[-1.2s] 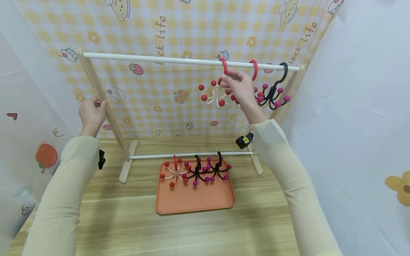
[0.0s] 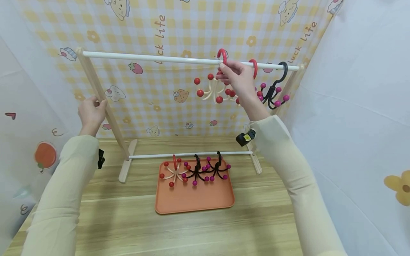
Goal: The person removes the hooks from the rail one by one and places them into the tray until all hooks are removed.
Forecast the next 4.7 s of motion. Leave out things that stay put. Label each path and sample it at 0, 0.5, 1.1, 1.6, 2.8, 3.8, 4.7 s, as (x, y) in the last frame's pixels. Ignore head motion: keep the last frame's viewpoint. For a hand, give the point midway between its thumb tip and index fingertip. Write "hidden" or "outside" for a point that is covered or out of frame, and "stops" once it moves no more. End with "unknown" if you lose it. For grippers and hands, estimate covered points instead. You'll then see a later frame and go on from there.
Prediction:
cream multi-prong hanger with red hook and red balls: (215, 81) (207, 104) (197, 136) (186, 161) (176, 192) stops
right hand: (218, 64) (209, 87) (196, 121) (183, 150) (170, 187) (168, 192) (189, 165)

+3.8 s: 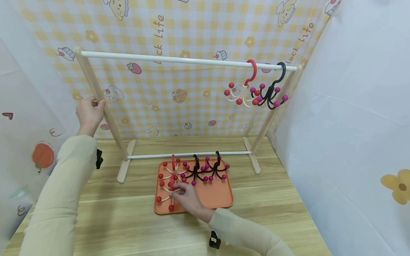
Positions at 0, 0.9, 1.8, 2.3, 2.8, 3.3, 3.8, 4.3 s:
right hand: (167, 192) (188, 165) (221, 115) (242, 87) (255, 78) (250, 70) stops

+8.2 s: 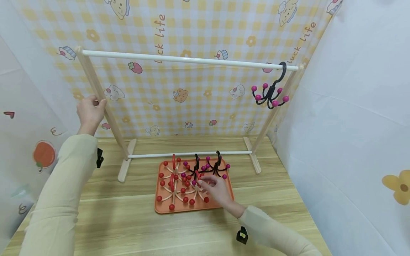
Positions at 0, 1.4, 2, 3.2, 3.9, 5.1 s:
black multi-prong hanger with magenta balls: (272, 90) (272, 90) (272, 91) (263, 101) (247, 127) (230, 162)
right hand: (198, 181) (278, 83) (277, 73) (270, 85) (250, 113) (232, 152)

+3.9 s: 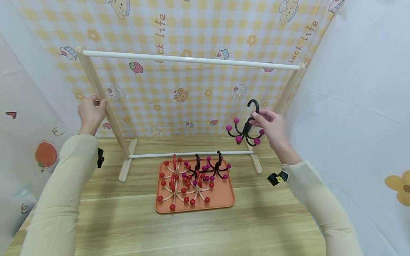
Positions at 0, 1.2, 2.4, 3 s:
black multi-prong hanger with magenta balls: (247, 127) (230, 162) (223, 182) (220, 189)
right hand: (251, 113) (233, 152) (224, 174) (220, 183)

